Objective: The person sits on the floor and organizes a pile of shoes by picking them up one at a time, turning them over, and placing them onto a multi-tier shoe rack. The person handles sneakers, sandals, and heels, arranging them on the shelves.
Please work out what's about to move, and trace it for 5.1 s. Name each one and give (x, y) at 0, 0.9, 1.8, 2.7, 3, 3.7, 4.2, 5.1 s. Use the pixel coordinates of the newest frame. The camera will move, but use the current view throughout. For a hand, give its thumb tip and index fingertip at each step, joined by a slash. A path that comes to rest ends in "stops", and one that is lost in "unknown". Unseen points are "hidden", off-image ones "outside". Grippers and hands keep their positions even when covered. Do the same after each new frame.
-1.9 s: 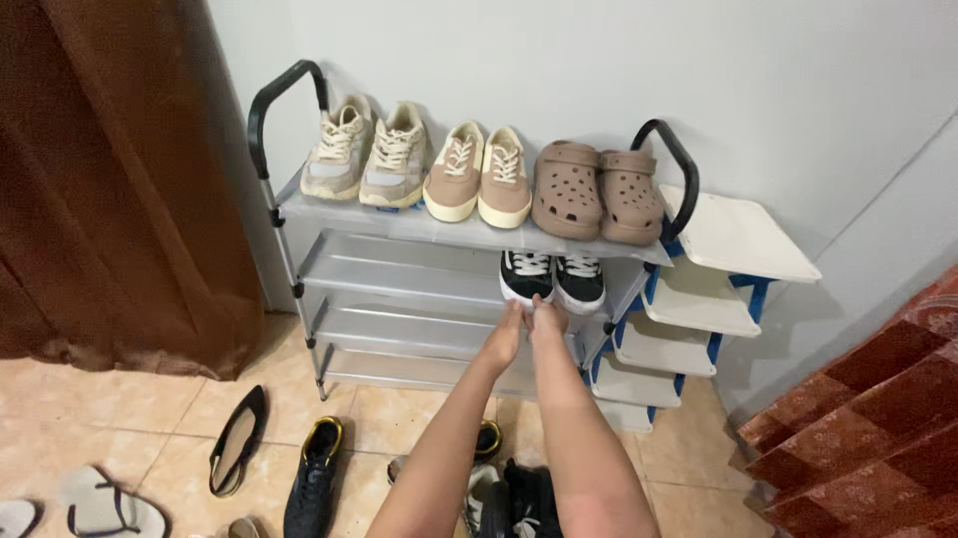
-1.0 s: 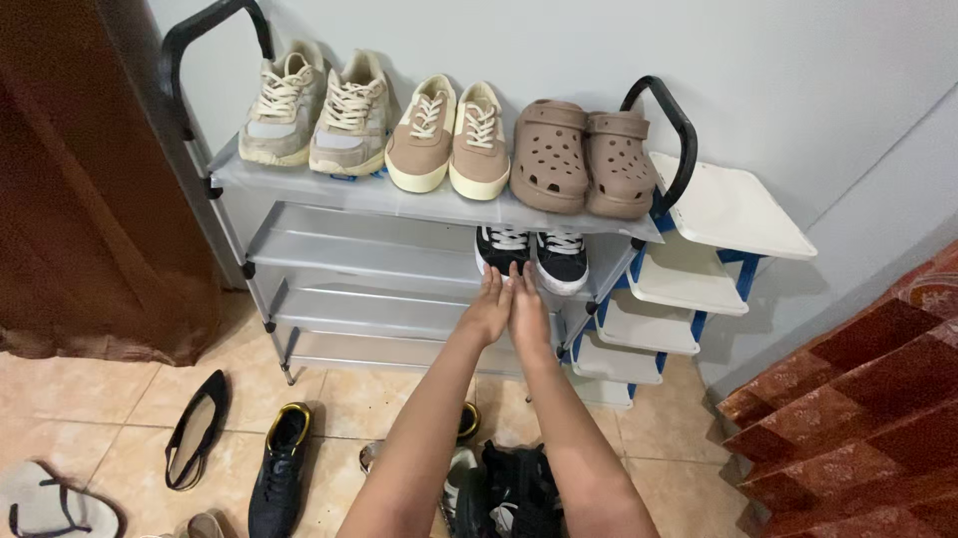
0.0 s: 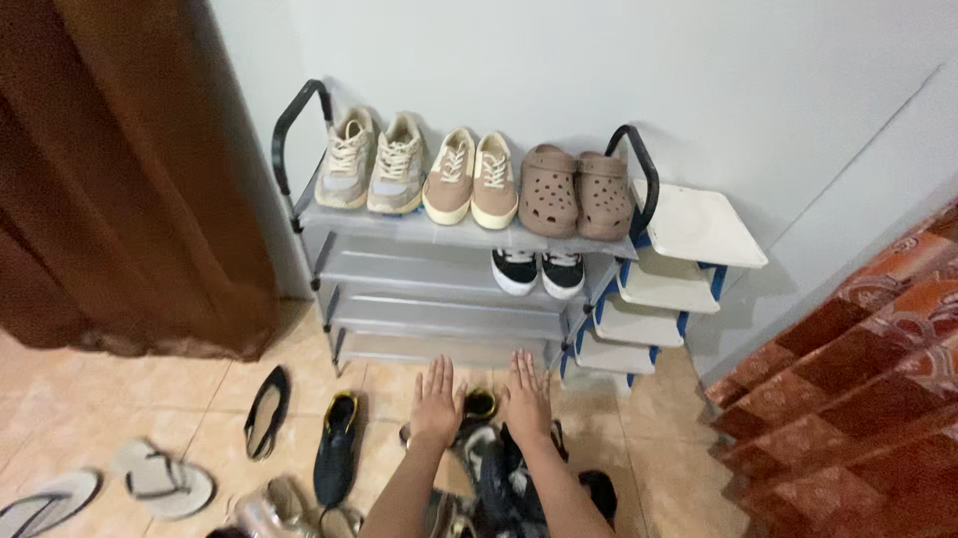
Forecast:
all-black lace-up sneaker: (493, 475) (493, 475) (493, 475) (493, 475) (479, 468) (453, 439) (425, 437) (422, 388)
left hand: (464, 383)/(447, 354) (358, 453)/(329, 426) (374, 482)/(349, 453) (502, 495)/(473, 463) (494, 484)/(457, 477) (438, 434)/(421, 433) (395, 429)/(389, 411) (380, 390)/(326, 336)
right hand: (505, 385)/(515, 349) (389, 438)/(398, 394) (419, 480)/(429, 435) (535, 526)/(555, 488) (527, 531)/(542, 497) (500, 480)/(518, 449) (486, 464)/(495, 445) (503, 429)/(496, 409)

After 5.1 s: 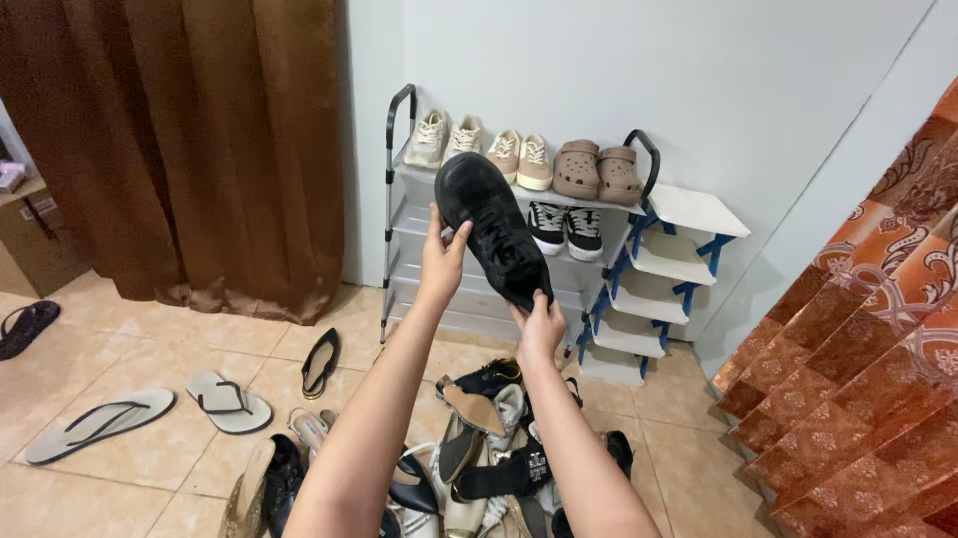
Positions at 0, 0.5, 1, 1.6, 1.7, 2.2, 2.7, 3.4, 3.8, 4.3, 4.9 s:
all-black lace-up sneaker: (494, 229) (516, 243) (498, 232) (493, 199) (492, 204) (486, 202) (466, 221) (484, 268) (487, 253) (495, 227) (495, 223)
left hand: (469, 223)/(433, 201) (479, 260)/(440, 224) (486, 271)/(473, 252) (462, 231)/(458, 207) (461, 233)/(460, 209) (453, 235)/(457, 217) (440, 253)/(456, 241) (476, 315)/(456, 304) (483, 291)/(464, 285) (495, 251)/(475, 245) (496, 249)/(485, 241)
right hand: (540, 292)/(534, 285) (573, 216)/(569, 181) (529, 207)/(503, 179) (524, 252)/(535, 223) (520, 262)/(533, 229) (506, 295)/(532, 262) (486, 323)/(502, 287) (510, 317)/(514, 310) (504, 305)/(514, 302) (510, 256)/(513, 257) (505, 241)/(509, 243)

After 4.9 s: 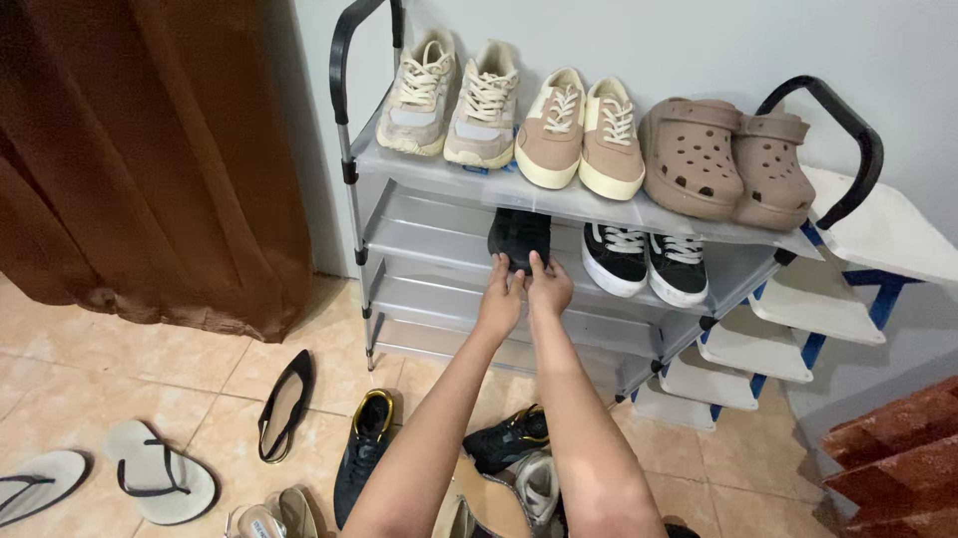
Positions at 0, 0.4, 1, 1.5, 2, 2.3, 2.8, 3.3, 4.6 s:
black strappy sandal: (606, 509) (606, 509) (606, 509) (606, 509) (606, 509) (606, 509) (606, 509) (606, 509) outside
left hand: (520, 273)/(502, 255) (521, 302)/(503, 272) (468, 523)/(450, 487) outside outside outside outside outside outside/(601, 535)
right hand: (534, 256)/(539, 254) (538, 268)/(556, 267) (500, 508)/(523, 483) outside outside outside outside outside outside/(679, 537)

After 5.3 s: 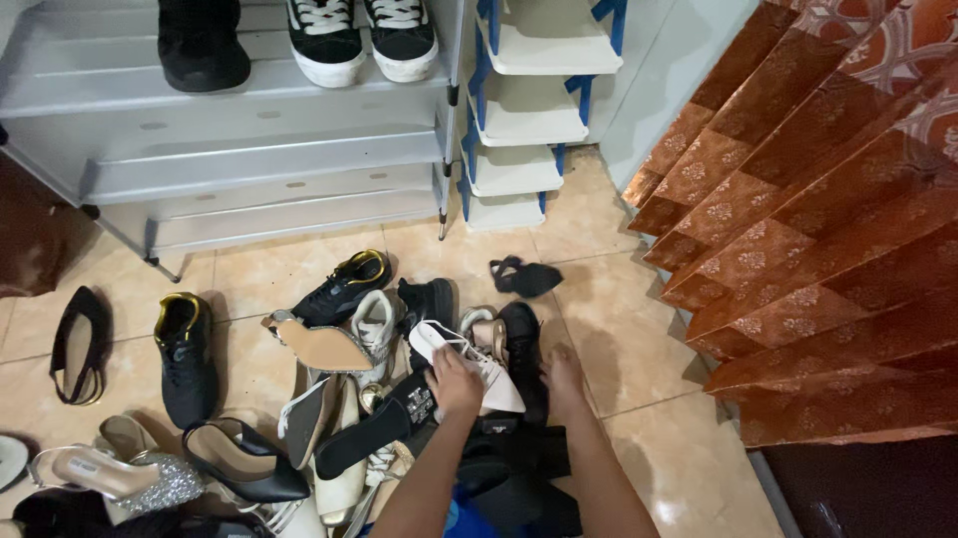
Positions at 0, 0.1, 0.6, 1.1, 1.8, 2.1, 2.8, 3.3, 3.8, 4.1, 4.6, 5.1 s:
all-black lace-up sneaker: (427, 303) (427, 303) (427, 303) (427, 303) (433, 316) (434, 312) (402, 246) (271, 250) (179, 376) (139, 357) (242, 341) (288, 297)
white pointed lace-up shoe: (472, 369) (473, 368) (522, 373) (532, 379) stops
left hand: (471, 373)/(449, 341) (472, 380)/(453, 352) (523, 376)/(517, 351) (416, 371)/(391, 342) (437, 348)/(426, 354) (440, 348)/(434, 345) (378, 277)/(378, 257) (263, 330)/(232, 273) (198, 409)/(209, 376) (123, 396)/(158, 365) (222, 373)/(249, 346) (282, 334)/(289, 308)
right hand: (555, 345)/(556, 344) (529, 356)/(529, 357) (566, 383)/(572, 386) (455, 364)/(463, 332) (437, 359)/(469, 325) (445, 353)/(470, 331) (422, 271)/(450, 247) (375, 271)/(376, 223) (313, 378)/(311, 333) (263, 370)/(260, 332) (336, 356)/(329, 324) (374, 370)/(381, 323)

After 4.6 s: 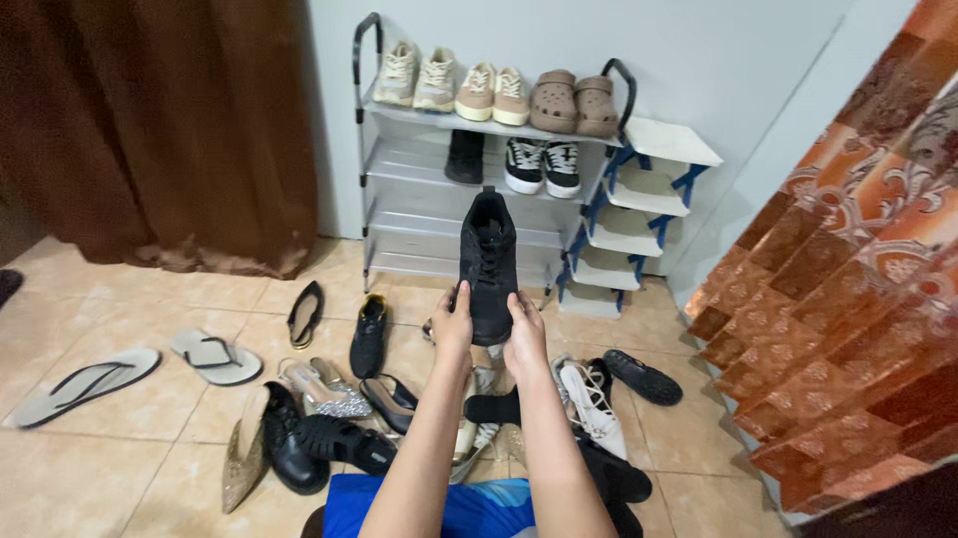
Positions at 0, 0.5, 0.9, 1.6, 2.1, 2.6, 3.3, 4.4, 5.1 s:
all-black lace-up sneaker: (486, 266) (507, 255) (504, 210) (507, 179) (508, 182) (494, 171) (491, 162) stops
left hand: (464, 285)/(465, 287) (487, 281)/(481, 280) (488, 237)/(480, 238) (472, 197)/(476, 204) (462, 194)/(462, 204) (448, 192)/(449, 202) (449, 187)/(451, 199) (449, 292)/(436, 275) (441, 398)/(420, 383)
right hand: (513, 295)/(507, 286) (532, 304)/(532, 292) (511, 261)/(516, 255) (519, 224)/(523, 225) (519, 229)/(531, 232) (503, 198)/(509, 200) (495, 178)/(508, 185) (479, 257)/(495, 232) (481, 380)/(499, 352)

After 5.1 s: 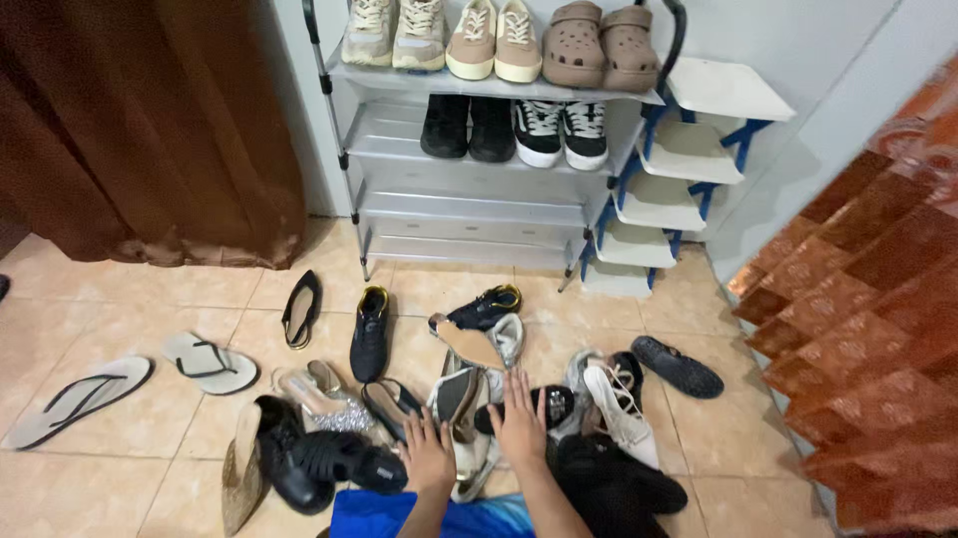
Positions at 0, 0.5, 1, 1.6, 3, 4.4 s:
left hand: (447, 426)/(423, 407) (445, 436)/(410, 407) (404, 439)/(351, 411) (428, 446)/(395, 403) (477, 456)/(459, 410) (345, 426)/(312, 397)
right hand: (490, 407)/(510, 372) (506, 425)/(528, 384) (454, 444)/(474, 389) (457, 448)/(466, 397) (499, 451)/(515, 404) (381, 443)/(384, 397)

